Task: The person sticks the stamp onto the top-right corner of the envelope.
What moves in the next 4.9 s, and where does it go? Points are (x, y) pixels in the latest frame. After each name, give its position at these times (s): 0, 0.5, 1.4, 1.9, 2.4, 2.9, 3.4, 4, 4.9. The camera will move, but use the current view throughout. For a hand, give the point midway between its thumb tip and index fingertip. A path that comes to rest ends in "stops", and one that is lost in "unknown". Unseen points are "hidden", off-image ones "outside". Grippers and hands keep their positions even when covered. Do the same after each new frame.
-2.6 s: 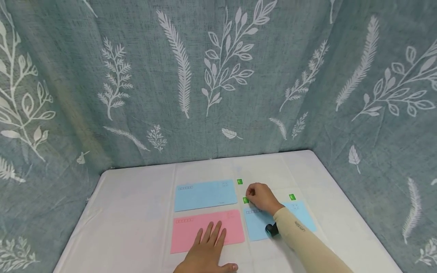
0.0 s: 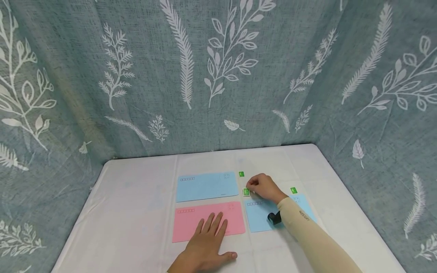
green postage stamp: (247, 193) (245, 193) (240, 195) (238, 196) (236, 199) (233, 200) (232, 200) (230, 202) (227, 206)
right hand: (238, 185) (237, 186) (232, 189) (231, 189) (228, 192) (226, 192) (225, 193) (223, 195) (221, 197)

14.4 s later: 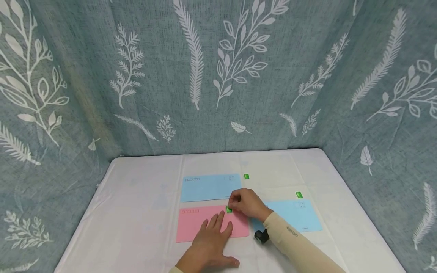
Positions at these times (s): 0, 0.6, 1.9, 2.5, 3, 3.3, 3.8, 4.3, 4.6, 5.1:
left hand: (227, 239) (227, 227) (223, 195) stops
right hand: (221, 203) (223, 200) (239, 181) (241, 173) (238, 173) stops

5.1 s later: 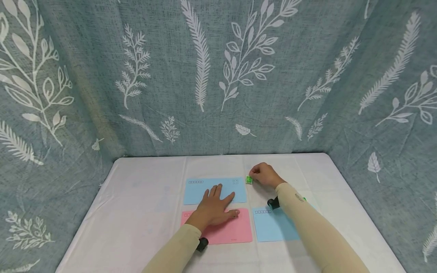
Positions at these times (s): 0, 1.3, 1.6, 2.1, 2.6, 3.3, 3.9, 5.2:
green postage stamp: (249, 180) (230, 181) stops
right hand: (241, 174) (223, 175) (222, 176) stops

